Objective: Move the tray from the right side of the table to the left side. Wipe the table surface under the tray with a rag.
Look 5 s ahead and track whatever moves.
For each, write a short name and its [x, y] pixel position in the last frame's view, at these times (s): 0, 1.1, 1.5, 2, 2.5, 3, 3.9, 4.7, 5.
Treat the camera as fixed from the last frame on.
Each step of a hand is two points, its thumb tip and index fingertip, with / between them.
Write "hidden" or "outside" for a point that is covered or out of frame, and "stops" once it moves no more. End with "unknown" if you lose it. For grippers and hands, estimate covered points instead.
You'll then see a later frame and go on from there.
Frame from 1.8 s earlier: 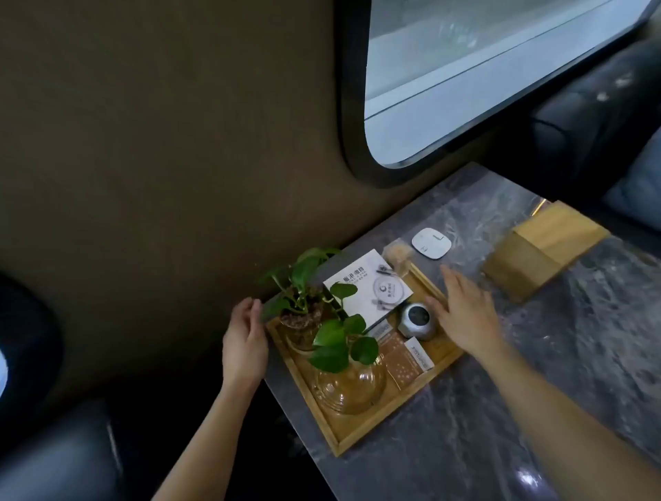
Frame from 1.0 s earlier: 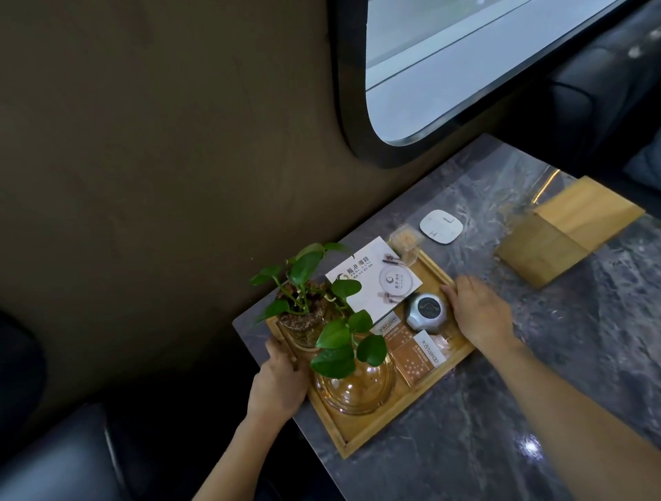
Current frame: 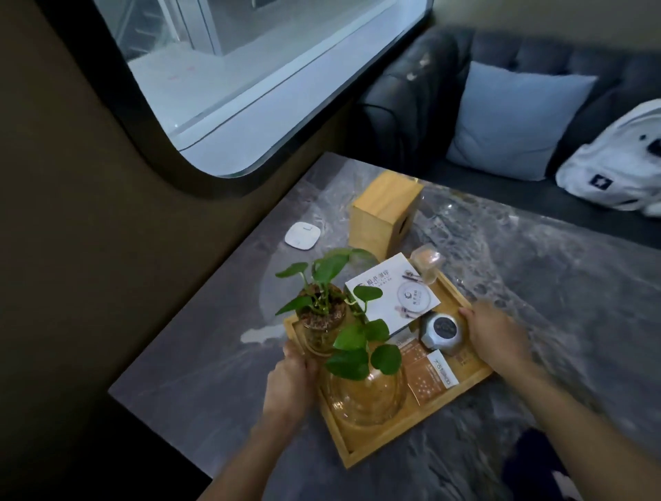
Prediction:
wooden tray with plant and small items: [390, 357] [437, 358] [442, 349] stops
purple rag: [537, 470] [537, 470] [537, 470] outside [431, 454] [297, 333] [296, 294] [253, 345] [214, 424]
left hand: [308, 355]/[294, 343] [364, 336]/[350, 332] [363, 365]/[363, 353] [370, 398]/[346, 358] [288, 385]/[264, 359] [227, 378]/[190, 359] [196, 364]/[170, 343] [188, 366]/[178, 338] [190, 364]/[177, 337]
right hand: [463, 306]/[471, 315] [533, 336]/[542, 337] [538, 414]/[556, 399] outside/[533, 467] [420, 456]/[417, 404] [290, 339]/[283, 311] [283, 287]/[286, 283] [230, 367]/[227, 342] [190, 456]/[177, 433]

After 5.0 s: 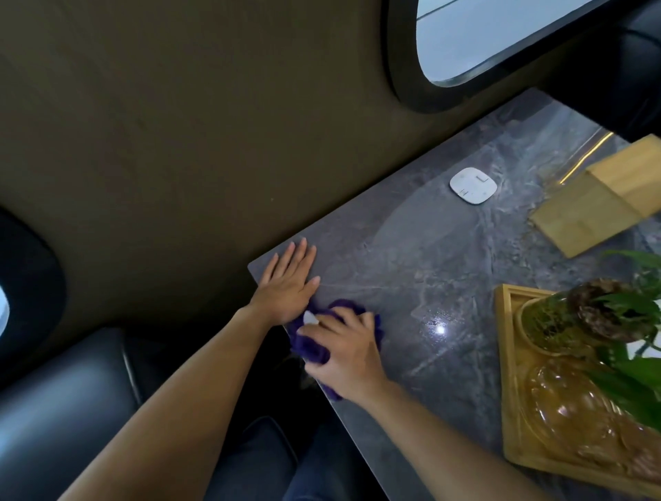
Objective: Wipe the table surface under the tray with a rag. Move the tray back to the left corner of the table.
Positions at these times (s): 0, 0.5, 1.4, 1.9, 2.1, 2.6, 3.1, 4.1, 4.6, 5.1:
wooden tray with plant and small items: [609, 387] [609, 387] [609, 387] [609, 387] [609, 387] [609, 387] [609, 387] [620, 400] [608, 395] [525, 380]
purple rag: [334, 341] [345, 321] [423, 272] [324, 388] [307, 434] [465, 477] outside [564, 500] stops
left hand: [317, 273]/[311, 243] [325, 282]/[312, 243] [319, 258]/[318, 229] [320, 259]/[317, 231] [319, 259]/[315, 233] [382, 293]/[366, 258] [460, 332]/[442, 291] [519, 362]/[494, 341] [487, 348]/[473, 327] [421, 344]/[409, 339]
right hand: [307, 359]/[301, 333] [342, 329]/[326, 295] [400, 282]/[408, 245] [308, 423]/[302, 376] [301, 460]/[285, 408] outside/[469, 441] outside outside outside [658, 376]/outside

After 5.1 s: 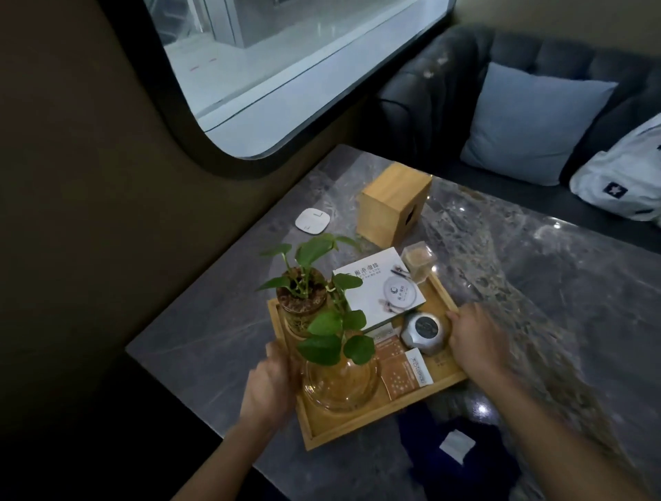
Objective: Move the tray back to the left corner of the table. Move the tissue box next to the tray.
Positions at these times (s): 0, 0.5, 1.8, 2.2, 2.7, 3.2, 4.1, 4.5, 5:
wooden tray with plant and small items: [369, 349] [290, 354] [252, 329] [231, 315] [231, 315] [232, 303] stops
wooden tissue box: [395, 205] [395, 205] [395, 205] [395, 205] [395, 205] [395, 205] [401, 198] [392, 205] [388, 232]
left hand: [292, 354]/[284, 355] [212, 387]/[203, 392] [258, 394]/[161, 370] [230, 378]/[146, 348] [229, 373]/[146, 348] [260, 297]/[244, 286] [414, 213]/[377, 173] [396, 198]/[365, 182] [357, 224]/[370, 222]
right hand: [453, 312]/[461, 320] [352, 293]/[362, 297] [311, 327]/[325, 261] [286, 317]/[299, 255] [296, 309]/[299, 257] [341, 244]/[348, 230] [404, 185]/[437, 173] [389, 177]/[418, 163] [350, 205]/[365, 190]

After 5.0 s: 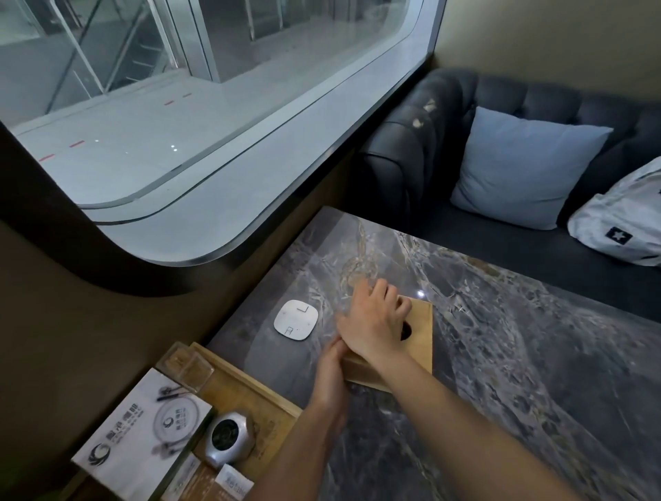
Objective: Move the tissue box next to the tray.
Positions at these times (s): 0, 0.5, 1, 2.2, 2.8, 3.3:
wooden tissue box: [393, 341] [388, 341] [387, 341] [290, 337] [253, 319] [248, 315]
left hand: [353, 338]/[369, 332] [348, 333]/[332, 322] [357, 329]/[360, 322] [336, 375]/[286, 330] [270, 343]/[232, 309] [266, 339]/[231, 306]
right hand: [342, 307]/[359, 285] [382, 281]/[413, 262] [410, 305]/[408, 301] [335, 322]/[346, 303] [290, 311]/[305, 296] [283, 309]/[297, 311]

